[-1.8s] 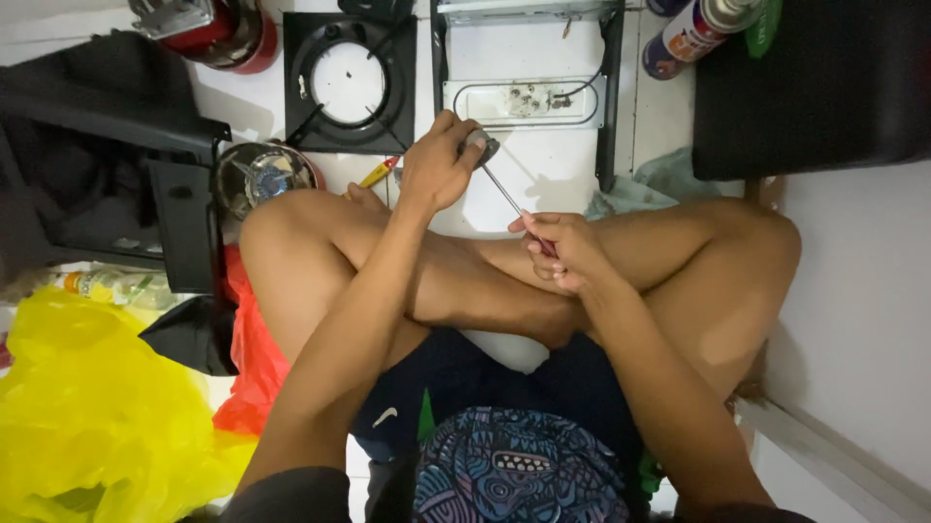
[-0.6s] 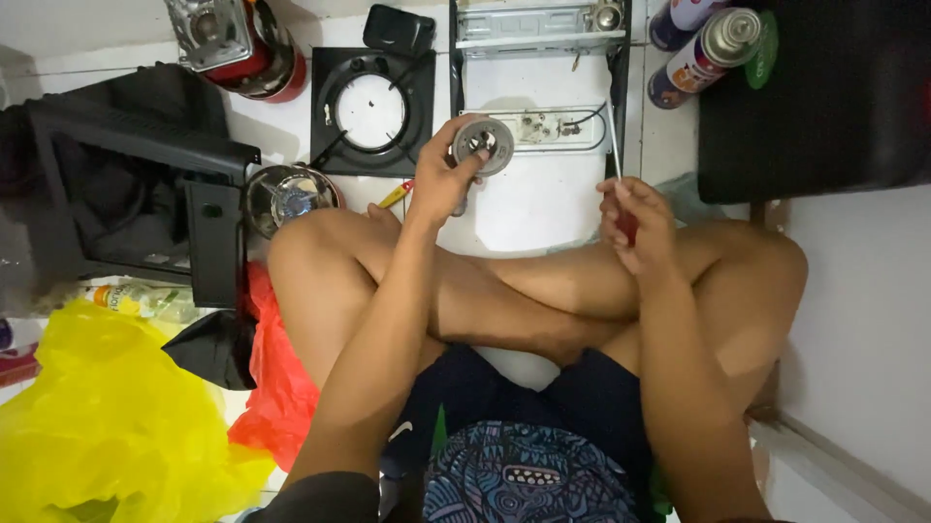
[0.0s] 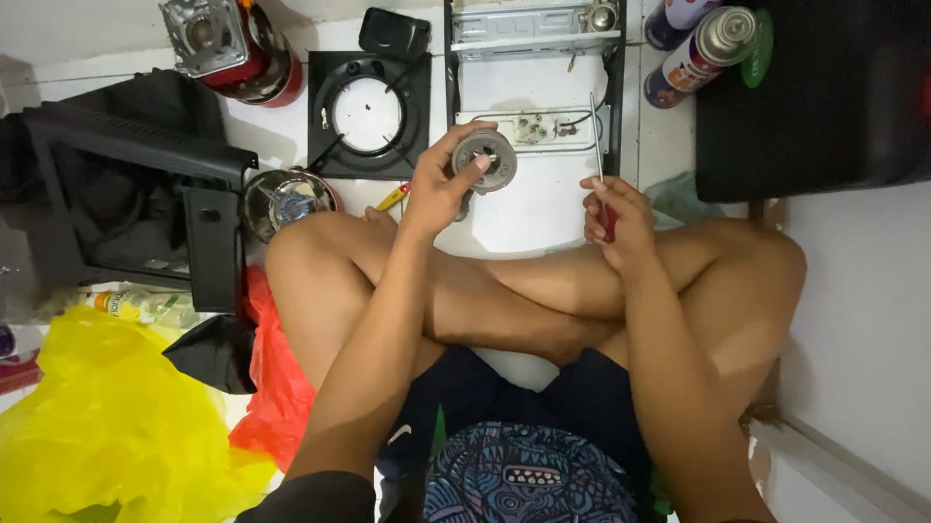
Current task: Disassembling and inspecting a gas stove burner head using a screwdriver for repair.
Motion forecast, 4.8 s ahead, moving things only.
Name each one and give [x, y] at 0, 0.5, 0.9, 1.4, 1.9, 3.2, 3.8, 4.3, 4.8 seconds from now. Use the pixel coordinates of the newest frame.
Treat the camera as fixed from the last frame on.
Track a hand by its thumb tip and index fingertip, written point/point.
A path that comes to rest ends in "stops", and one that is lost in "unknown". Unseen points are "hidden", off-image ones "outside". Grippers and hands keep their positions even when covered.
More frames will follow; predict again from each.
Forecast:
gray metal burner head with tube: [483, 161] [550, 199] [555, 201] [551, 202] [516, 165] [432, 203] [503, 161] [503, 144] [528, 157]
red-handled screwdriver: [601, 179] [593, 179] [591, 180] [590, 181] [587, 181] [589, 182] [580, 188] [547, 216] [533, 217]
left hand: [490, 162]/[494, 132] [551, 198]/[553, 165] [549, 195]/[550, 166] [546, 196]/[541, 177] [518, 166]/[504, 146] [401, 209]/[457, 201] [506, 164]/[494, 142] [512, 161]/[488, 135] [525, 183]/[510, 130]
right hand: [597, 180]/[586, 182] [590, 187]/[586, 189] [589, 190]/[585, 187] [589, 193]/[582, 188] [582, 185]/[575, 189] [583, 187]/[576, 189] [571, 200]/[566, 190] [557, 222]/[550, 217] [532, 209]/[526, 197]

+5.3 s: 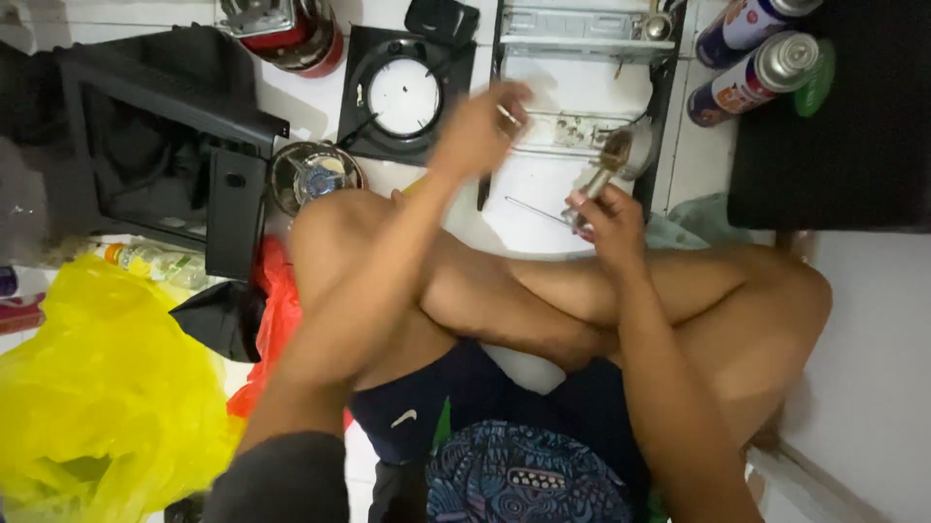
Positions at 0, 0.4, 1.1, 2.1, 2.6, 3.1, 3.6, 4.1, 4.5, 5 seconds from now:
gray metal burner head with tube: [614, 161] [612, 158] [589, 159] [581, 163] [576, 166] [579, 153] [607, 168] [589, 195] [588, 192] [559, 177]
small white ceramic igniter: [361, 93] hidden hidden hidden hidden [421, 71] [543, 208] [560, 210] [571, 195] [587, 174]
left hand: [514, 125]/[526, 98] [360, 57]/[330, 67] [354, 101]/[354, 91] [364, 101]/[346, 97] [352, 91]/[338, 90] [427, 78]/[427, 68] [551, 183]/[550, 196] [552, 151]/[575, 180] [550, 152]/[583, 171] [493, 147]/[589, 149]
right hand: [578, 199]/[574, 193] [577, 202]/[575, 198] [559, 204]/[559, 206] [556, 213]/[557, 213] [547, 212]/[551, 218] [566, 204]/[568, 208] [602, 223]/[605, 223] [602, 250]/[609, 257] [653, 241]/[614, 251] [616, 184]/[622, 178]

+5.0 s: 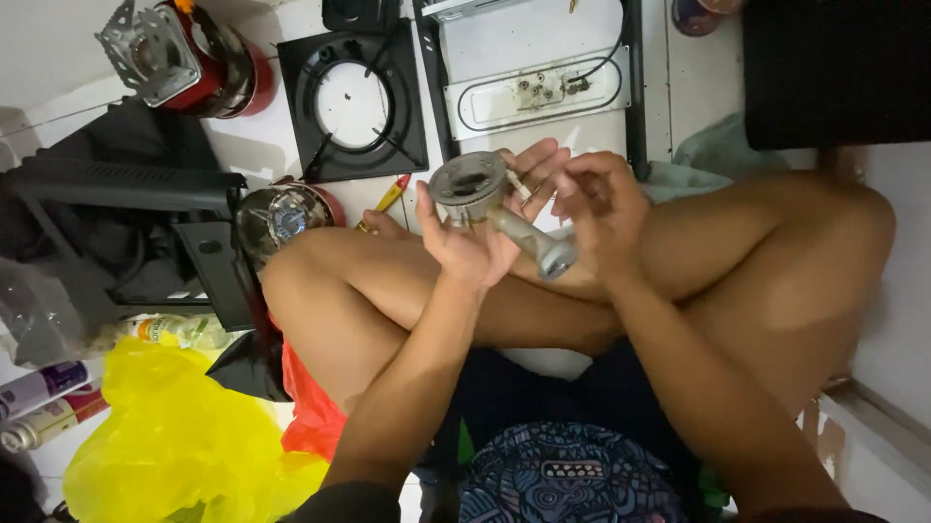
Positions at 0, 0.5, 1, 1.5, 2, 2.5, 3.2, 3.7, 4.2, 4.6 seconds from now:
gray metal burner head with tube: [486, 199] [490, 216] [470, 199] [476, 198] [475, 199] [474, 194] [479, 192] [481, 194] [489, 189] [504, 191]
small white ceramic igniter: [518, 185] [521, 197] [575, 178] [624, 189] [599, 238] [578, 252] [518, 262] [503, 284] [531, 251] [516, 236]
left hand: [407, 190]/[512, 158] [412, 209]/[508, 180] [399, 198]/[481, 158] [402, 183]/[455, 173] [398, 180]/[465, 174] [399, 181]/[464, 166] [410, 183]/[472, 171] [412, 187]/[474, 180] [426, 184]/[483, 175] [443, 189]/[492, 168]
right hand: [563, 177]/[571, 167] [507, 213]/[520, 181] [585, 181]/[583, 174] [619, 194]/[634, 179] [583, 246]/[602, 230] [569, 258]/[592, 246] [503, 272]/[528, 259] [487, 285]/[502, 277] [519, 259]/[534, 251] [511, 242]/[532, 241]

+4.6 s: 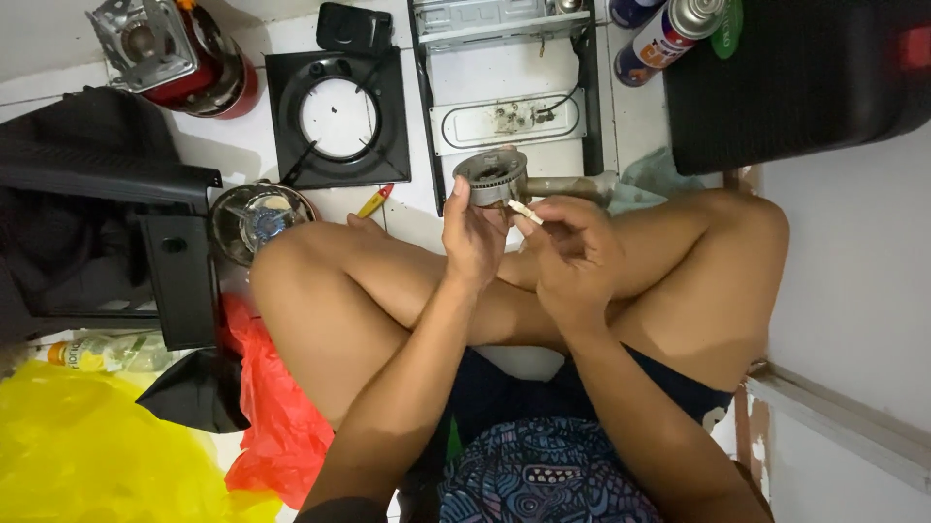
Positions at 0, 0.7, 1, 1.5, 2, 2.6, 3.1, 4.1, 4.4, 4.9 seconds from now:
small white ceramic igniter: [525, 212] [522, 191] [517, 191] [514, 196] stops
left hand: [450, 174]/[494, 157] [462, 181]/[503, 159] [453, 178]/[498, 157] [455, 178]/[495, 157] [455, 171]/[497, 159] [470, 175]/[504, 163] [475, 173]/[511, 165] [466, 177]/[508, 159] [482, 178]/[509, 174] [506, 190]/[513, 187]
right hand: [520, 218]/[541, 215] [521, 205]/[533, 198] [515, 209]/[524, 202] [508, 211]/[521, 196] [515, 209]/[518, 193] [519, 208]/[527, 199] stops

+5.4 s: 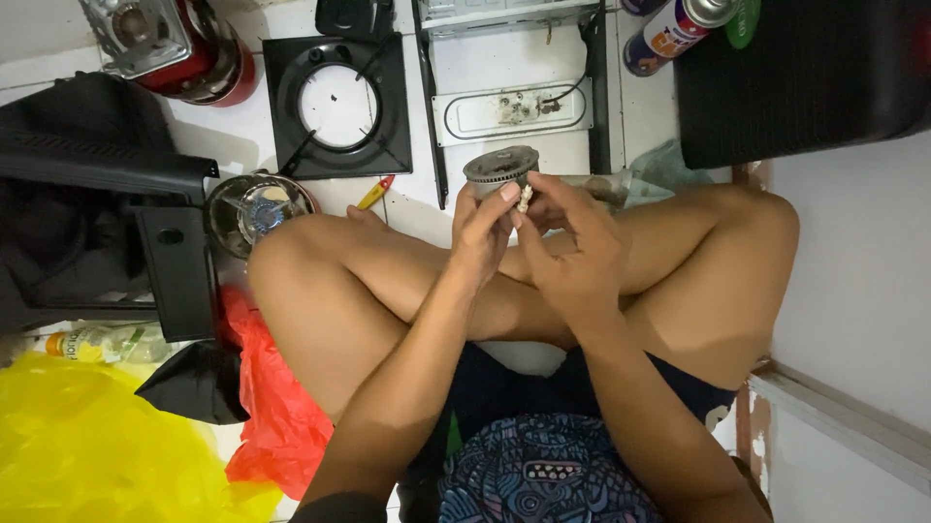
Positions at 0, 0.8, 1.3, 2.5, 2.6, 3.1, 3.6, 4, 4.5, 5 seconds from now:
gray metal burner head with tube: [514, 170] [518, 173] [519, 172] [506, 175] [507, 176] [508, 171] [506, 172] [495, 175] [453, 157] [434, 157]
small white ceramic igniter: [525, 196] [529, 199] [527, 195] [505, 198] [505, 199] [512, 189] [510, 202] [483, 198] [423, 186] [408, 191]
left hand: [511, 180]/[518, 175] [519, 178]/[523, 194] [518, 185]/[525, 186] [493, 180]/[508, 173] [496, 179]/[510, 171] [494, 176]/[507, 184] [509, 184]/[507, 179] [471, 168]/[499, 161] [403, 159]/[450, 135] [382, 166]/[426, 128]
right hand: [519, 209]/[534, 176] [524, 208]/[539, 205] [532, 198]/[535, 187] [506, 219]/[513, 202] [503, 218]/[514, 204] [518, 204]/[517, 196] [514, 209]/[513, 202] [535, 228]/[535, 207] [546, 197]/[544, 186] [571, 210]/[573, 211]

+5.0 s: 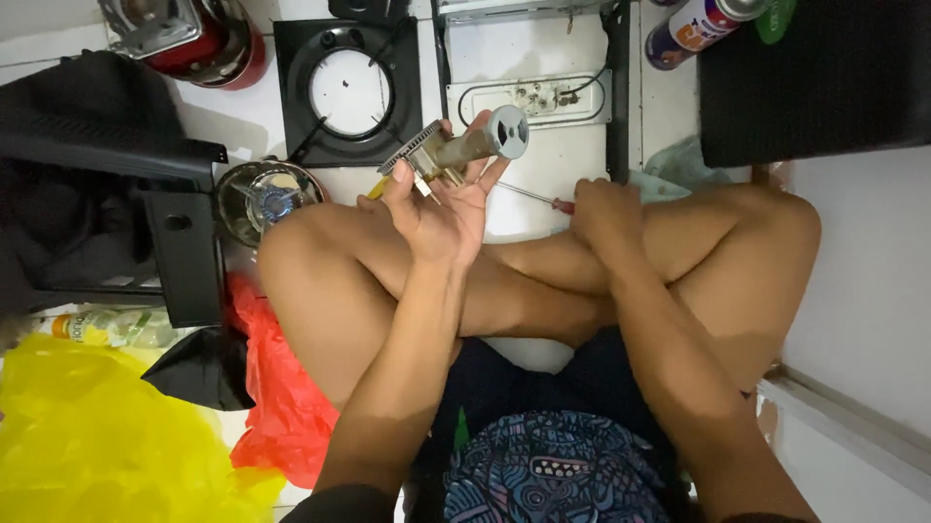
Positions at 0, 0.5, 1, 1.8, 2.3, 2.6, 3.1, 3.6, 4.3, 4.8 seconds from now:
red-handled screwdriver: [556, 203] [586, 184] [614, 181] [606, 187] [598, 177] [594, 184] [594, 195] [579, 218] [598, 220] [603, 231]
small white ceramic igniter: [422, 185] [432, 169] [438, 166] [441, 170] [437, 172] [441, 170] stops
left hand: [397, 158]/[442, 121] [409, 147]/[433, 121] [407, 143]/[446, 120] [415, 148]/[448, 128] [411, 150]/[443, 125] [416, 149]/[444, 122] [418, 150]/[452, 120] [430, 149]/[464, 126] [419, 150]/[454, 126] [411, 153]/[461, 134]
right hand: [583, 208]/[585, 208] [588, 179]/[599, 167] [664, 182]/[666, 172] [661, 188]/[660, 175] [654, 182]/[650, 168] [652, 186]/[646, 169] [646, 198]/[644, 179] [620, 230]/[630, 207] [645, 230]/[653, 210] [653, 241]/[661, 220]

